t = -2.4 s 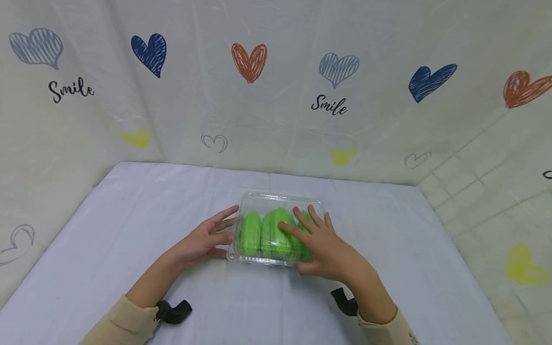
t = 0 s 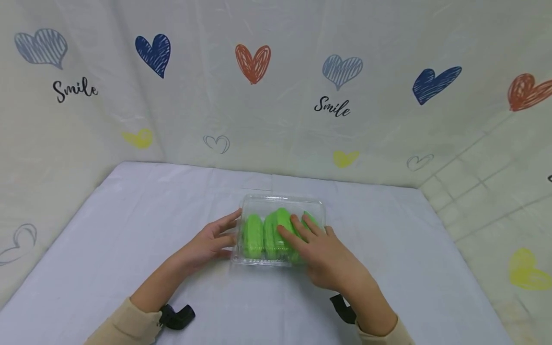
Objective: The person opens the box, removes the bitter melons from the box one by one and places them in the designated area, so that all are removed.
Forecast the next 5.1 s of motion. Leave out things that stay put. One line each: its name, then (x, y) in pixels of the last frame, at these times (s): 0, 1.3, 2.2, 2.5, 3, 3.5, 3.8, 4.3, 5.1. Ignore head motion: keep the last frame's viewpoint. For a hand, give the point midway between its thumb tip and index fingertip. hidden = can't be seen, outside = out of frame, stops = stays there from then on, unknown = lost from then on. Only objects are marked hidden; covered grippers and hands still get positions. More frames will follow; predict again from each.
right hand: (304, 243) (296, 242) (304, 240) (307, 236) (307, 234) (312, 230) (322, 222) (338, 207) (345, 200)

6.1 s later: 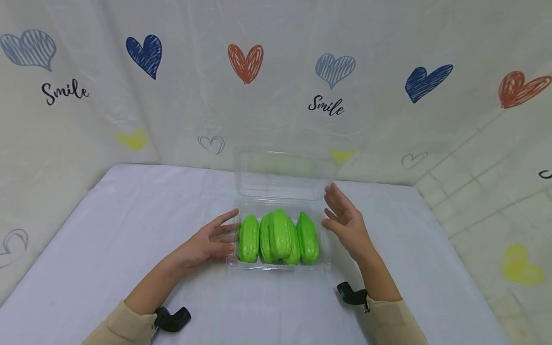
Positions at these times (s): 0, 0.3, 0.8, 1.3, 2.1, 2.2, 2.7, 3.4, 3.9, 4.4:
right hand: (336, 203) (336, 202) (333, 204) (330, 207) (324, 211) (324, 211) (323, 210) (308, 216) (300, 222) (295, 225)

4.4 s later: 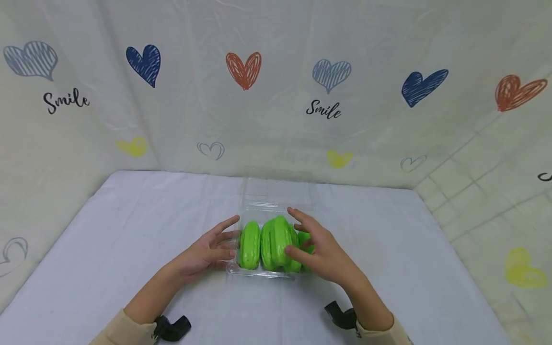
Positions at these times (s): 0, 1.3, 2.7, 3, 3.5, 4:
green bitter melon: (281, 241) (281, 241) (290, 231) (297, 224) (313, 214) (322, 205)
right hand: (293, 230) (282, 247) (293, 236) (301, 229) (318, 216) (327, 205)

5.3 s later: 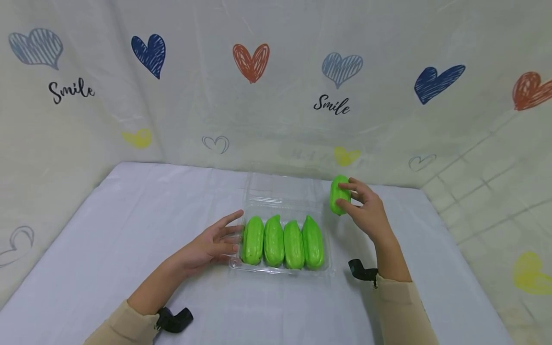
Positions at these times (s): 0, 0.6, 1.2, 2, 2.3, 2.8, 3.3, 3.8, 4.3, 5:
green bitter melon: (340, 195) (340, 199) (334, 205) stops
right hand: (345, 193) (345, 199) (342, 205) (345, 201) (345, 196) (334, 198) (323, 207) (318, 213) (311, 220) (301, 224)

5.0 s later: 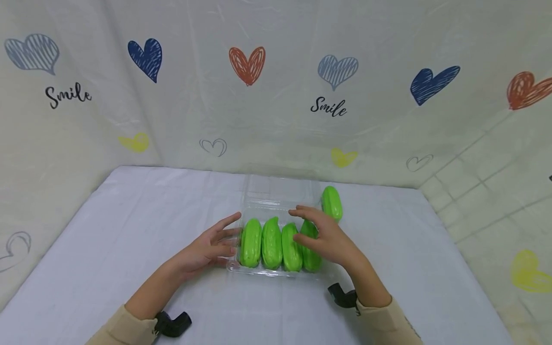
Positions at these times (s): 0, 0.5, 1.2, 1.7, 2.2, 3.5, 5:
green bitter melon: (310, 245) (310, 245) (310, 245) (310, 245) (310, 245) (312, 246) (282, 240)
right hand: (299, 226) (297, 226) (303, 222) (303, 222) (305, 223) (311, 234) (283, 228)

